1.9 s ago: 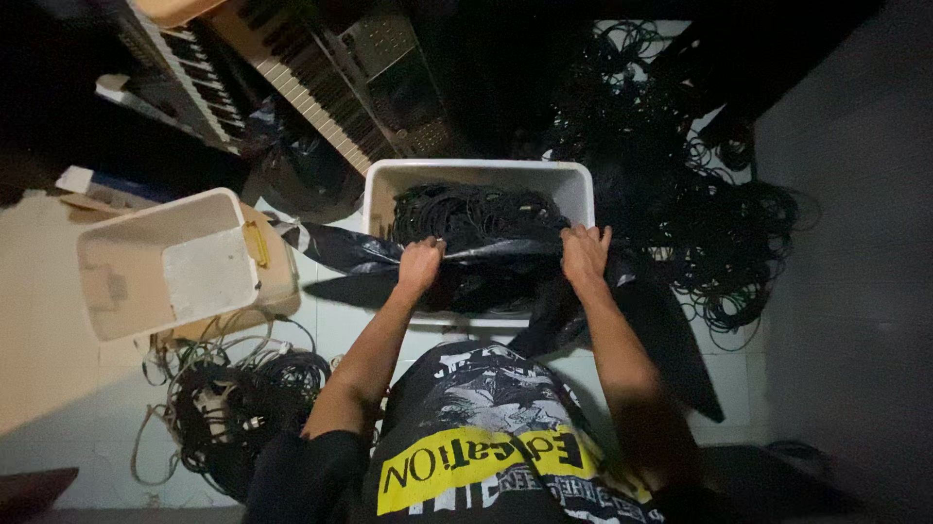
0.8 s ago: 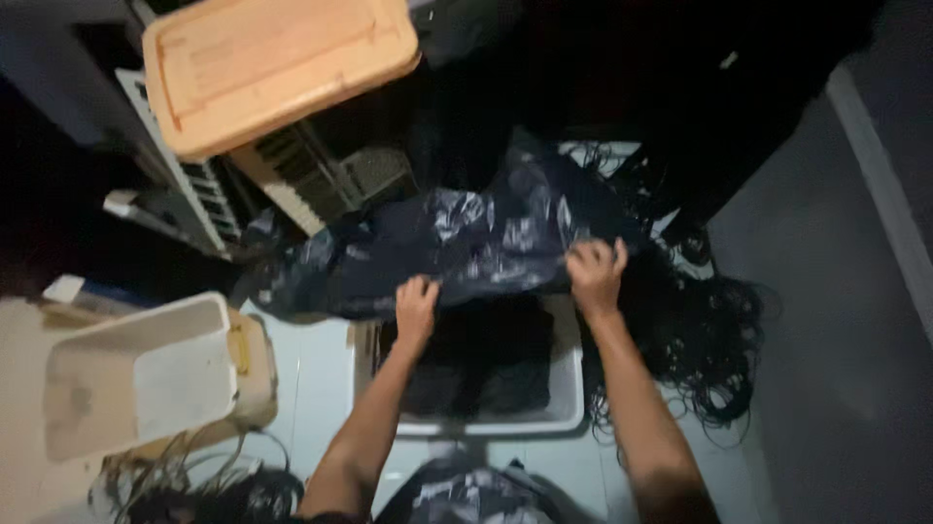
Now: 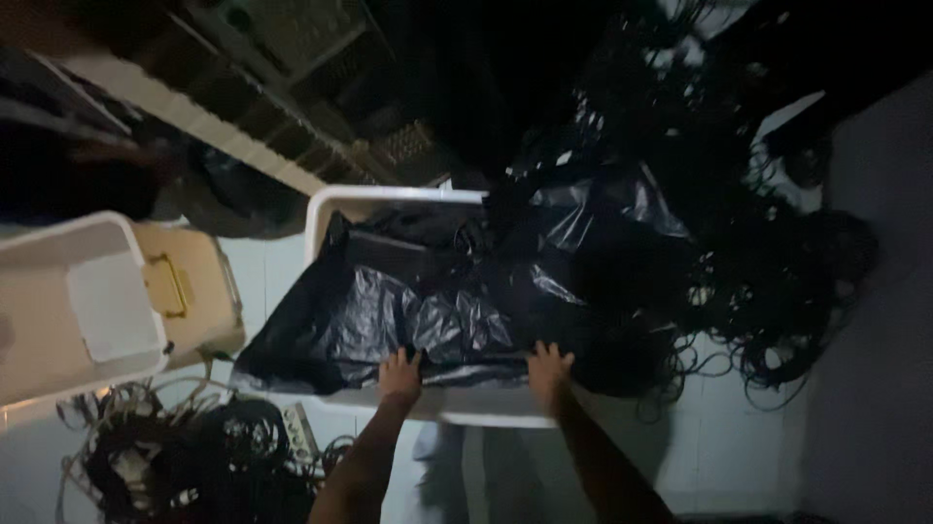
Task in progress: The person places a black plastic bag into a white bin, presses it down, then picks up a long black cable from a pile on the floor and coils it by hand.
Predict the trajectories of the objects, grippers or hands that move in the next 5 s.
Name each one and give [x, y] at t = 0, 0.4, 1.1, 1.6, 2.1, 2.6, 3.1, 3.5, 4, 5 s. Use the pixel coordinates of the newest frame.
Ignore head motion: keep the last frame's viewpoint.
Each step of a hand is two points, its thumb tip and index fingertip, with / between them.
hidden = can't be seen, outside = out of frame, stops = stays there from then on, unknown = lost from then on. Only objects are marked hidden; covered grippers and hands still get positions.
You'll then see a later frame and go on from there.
black plastic bag: [481, 291] [489, 309] [495, 301] [504, 302] [498, 298] [467, 322] [476, 308] [481, 307] [465, 320] [497, 370]
left hand: [419, 373]/[420, 347] [433, 378]/[427, 343] [459, 360]/[445, 323] [444, 356]/[429, 320] [425, 348]/[408, 323] [390, 341]/[362, 312] [376, 313]/[360, 316] [380, 333]/[356, 323] [425, 372]/[412, 347] [532, 382]/[526, 362]
right hand: [532, 371]/[527, 354] [515, 371]/[516, 353] [484, 347]/[491, 305] [478, 337]/[487, 297] [448, 343]/[453, 308] [388, 305]/[378, 271] [379, 296]/[380, 272] [385, 305]/[383, 276] [455, 343]/[469, 319] [571, 386]/[575, 379]

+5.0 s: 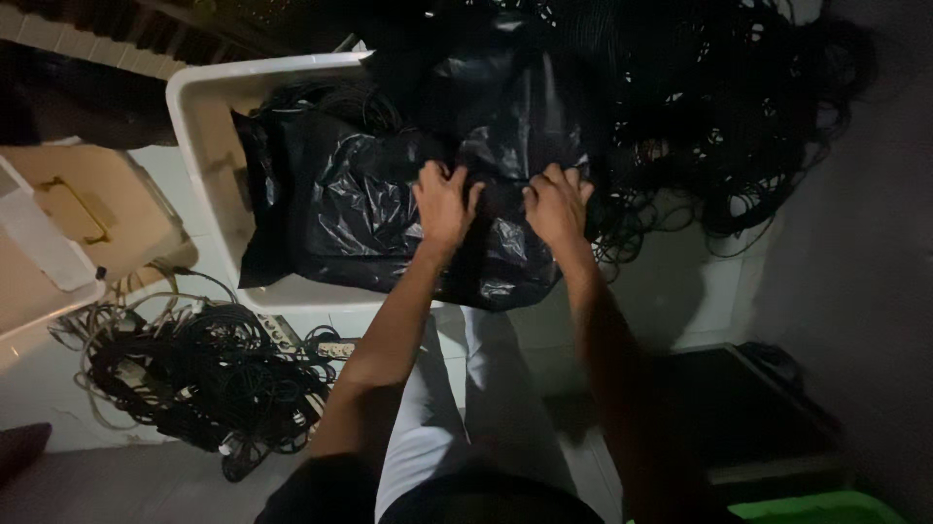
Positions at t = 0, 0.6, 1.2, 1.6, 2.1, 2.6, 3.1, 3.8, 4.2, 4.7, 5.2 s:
black plastic bag: [437, 182] [432, 192] [434, 191] [432, 196] [423, 192] [424, 192] [415, 192] [407, 198] [403, 199] [400, 210] [418, 187]
left hand: [478, 188]/[467, 166] [455, 176]/[449, 172] [461, 179]/[459, 164] [508, 201]/[519, 179] [503, 189]/[510, 176] [502, 185]/[511, 163] [517, 219]/[513, 190] [494, 233]/[497, 196] [502, 232]/[497, 189] [494, 228]/[486, 210] [482, 201]/[475, 161]
right hand: [528, 191]/[533, 183] [524, 198]/[550, 156] [519, 188]/[515, 185] [514, 213]/[537, 183] [538, 232]/[553, 222] [511, 233]/[514, 225] [514, 214]/[501, 210] [500, 233]/[522, 220] [494, 255]/[503, 234] [501, 262]/[506, 247] [512, 177]/[530, 163]

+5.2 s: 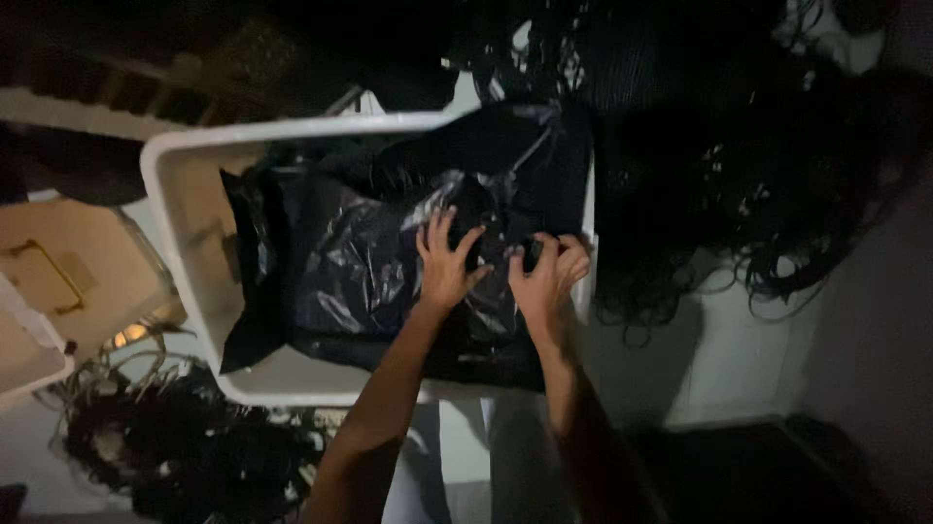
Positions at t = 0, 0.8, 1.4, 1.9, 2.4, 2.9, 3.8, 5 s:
black plastic bag: [415, 255] [393, 257] [393, 263] [401, 281] [384, 245] [378, 233] [391, 255] [398, 260]
left hand: [488, 268]/[481, 226] [476, 233]/[455, 177] [482, 223]/[461, 186] [389, 222]/[369, 216] [331, 172]/[308, 152] [436, 293]/[416, 244] [439, 316]/[416, 277] [446, 342]/[441, 315]
right hand: [522, 246]/[543, 233] [481, 205]/[503, 180] [502, 206]/[516, 174] [450, 221]/[451, 184] [466, 167]/[476, 159] [459, 163]/[477, 153] [457, 300]/[485, 239] [490, 315]/[487, 283]

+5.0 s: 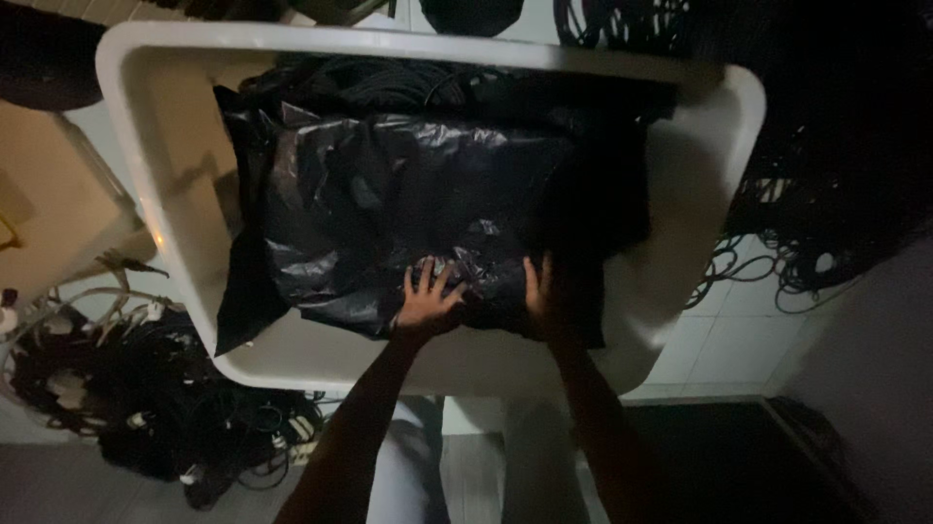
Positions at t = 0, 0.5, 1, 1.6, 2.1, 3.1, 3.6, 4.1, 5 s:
black plastic bag: [430, 218] [417, 188] [393, 113] [381, 72] [418, 137] [420, 161] [375, 367] stops
left hand: [463, 311]/[463, 281] [365, 182]/[395, 132] [384, 158]/[342, 58] [392, 157]/[351, 89] [393, 258]/[331, 201] [420, 288]/[375, 232] [408, 315]/[380, 268] outside/[410, 467] outside
right hand: [522, 291]/[528, 258] [494, 191]/[522, 135] [466, 124]/[504, 36] [474, 100]/[509, 23] [509, 239]/[574, 199] [509, 255]/[538, 240] [509, 312]/[533, 261] [502, 518]/[543, 442] outside

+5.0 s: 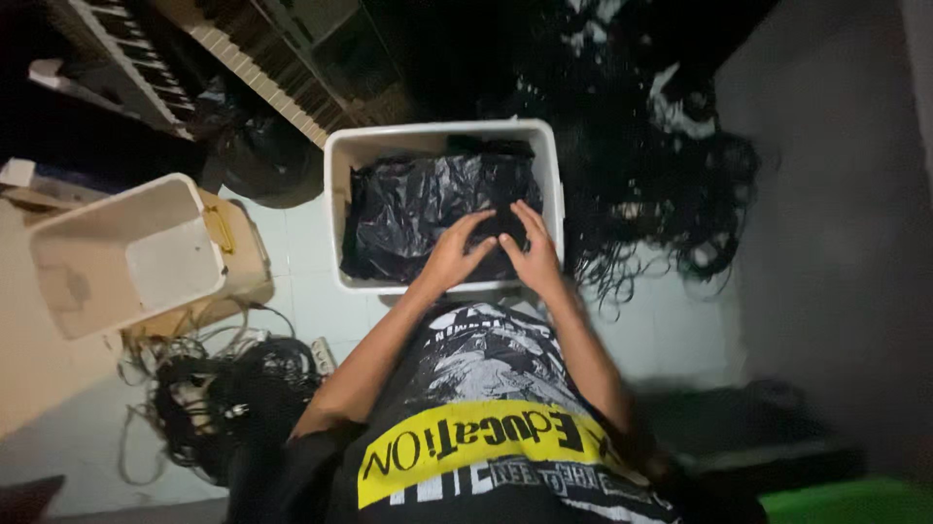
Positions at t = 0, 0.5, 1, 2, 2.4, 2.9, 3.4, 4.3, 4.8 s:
left hand: [494, 242]/[490, 213] [486, 298]/[492, 264] [575, 339]/[590, 308] [692, 377]/[710, 350] [772, 329]/[793, 311] [836, 275]/[855, 249] [823, 220]/[825, 187] [766, 145]/[761, 114] [764, 119]/[749, 99]
right hand: [502, 239]/[513, 207] [493, 295]/[515, 268] [604, 355]/[640, 336] [678, 389]/[712, 384] [744, 331]/[775, 326] [835, 280]/[871, 273] [849, 228]/[876, 201] [785, 151]/[796, 126] [764, 128]/[765, 109]

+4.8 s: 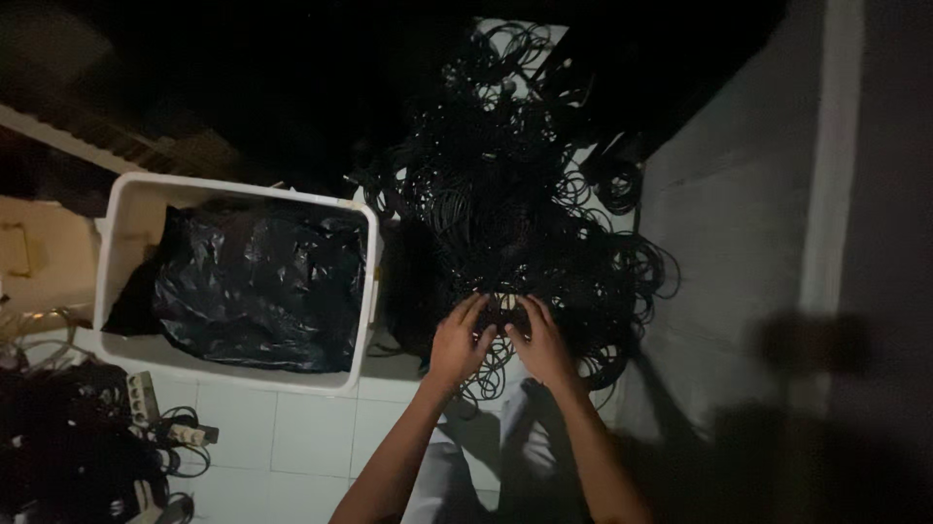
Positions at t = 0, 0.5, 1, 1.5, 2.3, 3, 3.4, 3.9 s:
long black cable: hidden hidden hidden [475, 296] [475, 302] [476, 299] [494, 289] [517, 298]
left hand: [494, 329]/[485, 294] [485, 285]/[475, 267] [472, 282]/[462, 270] [466, 279]/[464, 269] [464, 289]/[464, 282] [464, 296]/[463, 298] [476, 291]/[473, 292] [494, 293]/[493, 286]
right hand: [508, 328]/[523, 298] [490, 280]/[499, 265] [480, 282]/[486, 271] [460, 268]/[470, 262] [452, 276]/[466, 265] [478, 264]/[478, 274] [514, 261]/[520, 277] [543, 284]/[550, 298]

